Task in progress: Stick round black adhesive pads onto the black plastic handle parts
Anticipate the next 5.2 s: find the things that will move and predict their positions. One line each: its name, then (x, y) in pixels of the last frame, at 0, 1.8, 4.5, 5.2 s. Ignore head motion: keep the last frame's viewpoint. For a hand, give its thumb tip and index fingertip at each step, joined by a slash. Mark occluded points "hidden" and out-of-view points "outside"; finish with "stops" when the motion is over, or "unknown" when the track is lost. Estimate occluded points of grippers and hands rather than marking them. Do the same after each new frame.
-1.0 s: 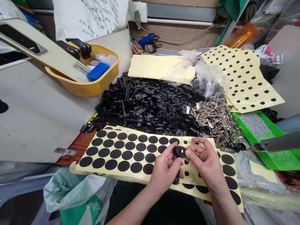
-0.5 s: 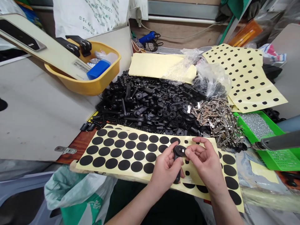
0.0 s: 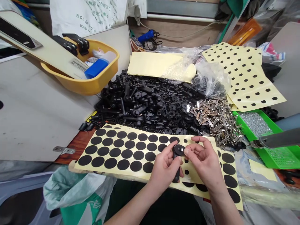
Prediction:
black plastic handle: (177, 162) (183, 162) (139, 95) (144, 93)
round black adhesive pad: (180, 150) (185, 154) (135, 95) (138, 95)
left hand: (184, 156)/(177, 141) (187, 164)/(185, 146) unknown

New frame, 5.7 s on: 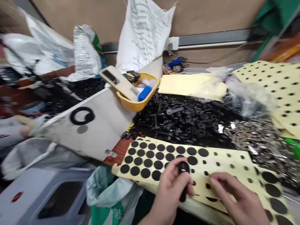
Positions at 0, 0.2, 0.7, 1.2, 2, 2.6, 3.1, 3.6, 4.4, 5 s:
black plastic handle: (184, 179) (188, 166) (198, 171) (198, 171) (197, 158) (197, 160) (200, 174) (199, 175) (204, 186) (204, 185)
round black adhesive pad: (203, 153) (203, 153) (203, 153) (201, 151) (204, 153) (228, 156) (216, 164) (216, 162) (237, 150) (226, 151)
left hand: (192, 171)/(188, 161) (195, 165)/(193, 155) (201, 177)/(204, 154) (203, 176)/(204, 156) (198, 165)/(207, 158) (209, 159)/(204, 147) (209, 171)/(198, 156) (208, 174)/(198, 160) (213, 190)/(206, 161) (216, 194)/(201, 160)

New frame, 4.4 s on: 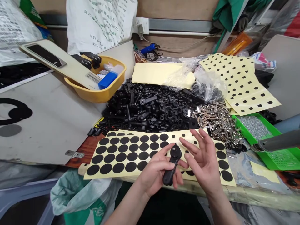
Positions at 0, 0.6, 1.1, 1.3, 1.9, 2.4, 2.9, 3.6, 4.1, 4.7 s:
black plastic handle: (172, 164) (173, 163) (174, 157) (173, 158) (173, 160) (168, 162) (164, 159) (168, 154) (171, 155) (170, 161)
round black adhesive pad: (193, 127) (186, 130) (179, 135) (177, 138) (185, 134) (185, 128) (183, 132) (183, 128) (173, 137) (182, 126)
left hand: (177, 165)/(175, 143) (180, 168)/(171, 143) (180, 166)/(166, 142) (180, 166)/(168, 143) (180, 164)/(168, 141) (171, 158)/(172, 142) (164, 154)/(171, 143) (178, 160)/(160, 139) (178, 158)/(160, 139) (174, 160)/(159, 140)
right hand: (188, 152)/(199, 131) (184, 153)/(193, 134) (174, 153)/(192, 134) (175, 153)/(192, 134) (184, 149)/(200, 133) (185, 147)/(195, 132) (183, 150)/(191, 135) (170, 153)/(190, 132) (173, 151)/(190, 133) (177, 150)/(195, 127)

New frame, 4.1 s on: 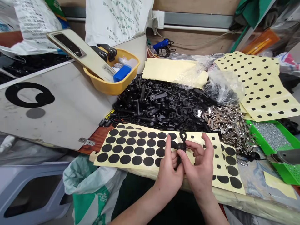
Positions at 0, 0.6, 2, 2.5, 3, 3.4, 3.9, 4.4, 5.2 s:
black plastic handle: (180, 154) (178, 159) (175, 157) (177, 157) (178, 158) (176, 156) (173, 158) (177, 159) (177, 159)
round black adhesive pad: (183, 136) (194, 125) (179, 138) (178, 139) (179, 140) (189, 133) (185, 140) (185, 148) (179, 149)
left hand: (186, 157)/(168, 137) (183, 159)/(167, 137) (179, 162)/(163, 138) (181, 162)/(164, 138) (182, 165)/(166, 139) (184, 166)/(169, 139) (173, 150)/(169, 140) (181, 154)/(175, 142) (180, 155)/(174, 142)
right hand: (182, 150)/(202, 134) (187, 149)/(209, 128) (178, 150)/(199, 131) (179, 152)/(193, 131) (180, 152)/(190, 133) (189, 149)/(203, 129) (191, 148)/(199, 135) (190, 146)/(197, 135) (184, 146)/(193, 133)

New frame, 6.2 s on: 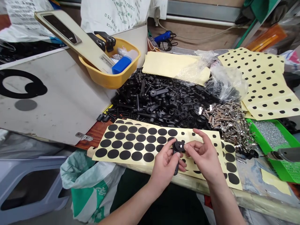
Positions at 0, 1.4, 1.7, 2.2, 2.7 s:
left hand: (182, 152)/(176, 139) (183, 152)/(176, 139) (182, 153)/(175, 140) (178, 146)/(176, 141) (179, 147)/(175, 141)

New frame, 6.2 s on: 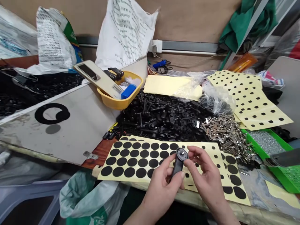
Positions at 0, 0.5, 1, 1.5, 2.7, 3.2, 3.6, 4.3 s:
black plastic handle: (179, 163) (180, 172) (183, 176) (185, 183) (163, 173) (169, 172) stops
left hand: (185, 172)/(180, 156) (184, 180)/(178, 169) (188, 187)/(186, 188) (193, 211)/(189, 201) (166, 156)/(171, 154) (176, 176)/(176, 155) (176, 176)/(176, 157) (176, 174)/(176, 160)
right hand: (185, 159)/(186, 149) (180, 162)/(187, 159) (180, 165)/(183, 162) (182, 172)/(185, 169) (184, 156)/(182, 155) (181, 156)/(179, 158) (179, 155)/(179, 157) (177, 159)/(176, 162)

